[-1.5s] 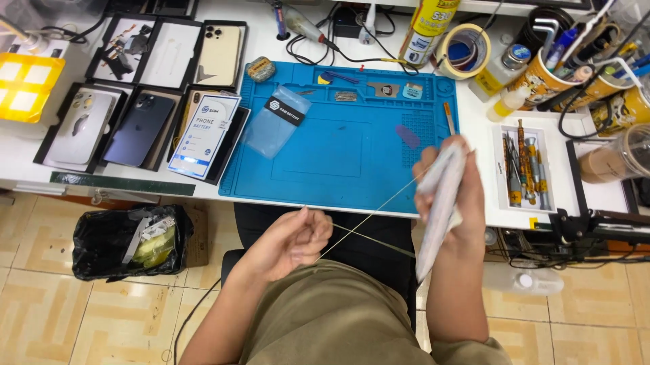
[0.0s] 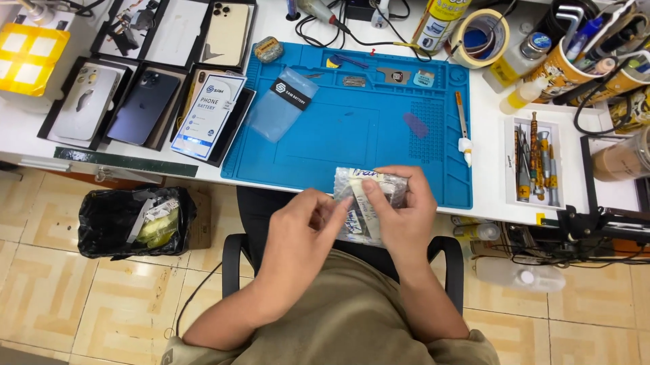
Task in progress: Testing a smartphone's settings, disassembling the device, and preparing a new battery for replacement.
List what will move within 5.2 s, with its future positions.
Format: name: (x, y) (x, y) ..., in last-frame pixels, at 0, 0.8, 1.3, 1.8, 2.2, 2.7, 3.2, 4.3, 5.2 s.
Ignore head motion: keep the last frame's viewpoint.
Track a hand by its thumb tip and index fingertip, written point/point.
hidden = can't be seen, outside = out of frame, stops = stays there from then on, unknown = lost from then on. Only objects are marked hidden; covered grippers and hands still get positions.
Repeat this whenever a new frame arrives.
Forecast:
bubble-wrapped package with handwritten label: (366, 206) (381, 190) (382, 189) (392, 169) (361, 187) (338, 170) (363, 149) hidden (374, 147)
phone battery box with hinged lid: (211, 118) (211, 118) (211, 118) (211, 118) (211, 118) (211, 118) (210, 113) (293, 141) (285, 141)
pink adhesive strips: hidden hidden hidden hidden hidden hidden hidden (296, 152) (310, 163)
left hand: (349, 206)/(337, 216) (359, 233)/(346, 230) (353, 227)/(335, 216) (355, 212)/(334, 189) (351, 216)/(343, 187) (318, 201)/(307, 178) (188, 141)/(177, 114) (254, 161)/(264, 149) (243, 161)/(247, 183)
right hand: (370, 181)/(381, 174) (407, 160)/(413, 162) (405, 155)/(411, 155) (432, 146)/(430, 150) (376, 165)/(378, 143) (345, 163)/(354, 132) (367, 135)/(379, 120) (300, 156)/(325, 112) (306, 161)/(323, 134)

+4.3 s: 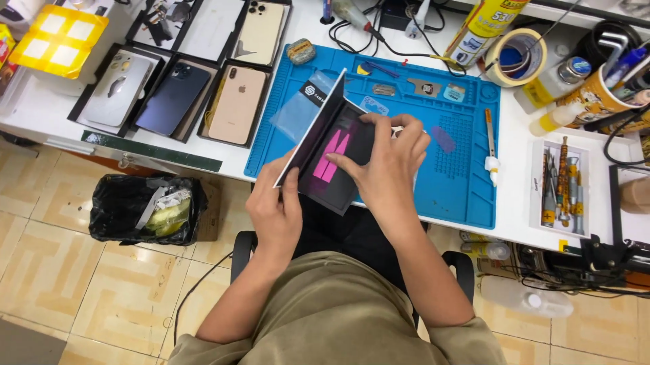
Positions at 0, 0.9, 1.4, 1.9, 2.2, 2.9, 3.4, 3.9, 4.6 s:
phone battery box with hinged lid: (325, 147) (314, 145) (314, 148) (311, 153) (312, 153) (309, 155) (297, 149) (299, 135) (335, 132)
pink adhesive strips: (330, 158) (340, 170) (336, 172) (330, 178) (330, 179) (326, 171) (319, 182) (320, 133) (374, 91)
left hand: (292, 166)/(302, 154) (274, 162)/(275, 185) (270, 161)/(273, 179) (267, 166)/(276, 178) (267, 164)/(276, 171) (263, 164)/(272, 177) (245, 155)/(256, 162) (258, 146)/(264, 152) (372, 85)/(378, 74)
right hand: (333, 163)/(364, 122) (335, 168)/(356, 142) (345, 153)/(355, 132) (344, 146)/(349, 142) (346, 150)/(352, 140) (346, 151)/(351, 146) (337, 162)/(339, 151) (354, 123)/(358, 110) (400, 85)/(411, 33)

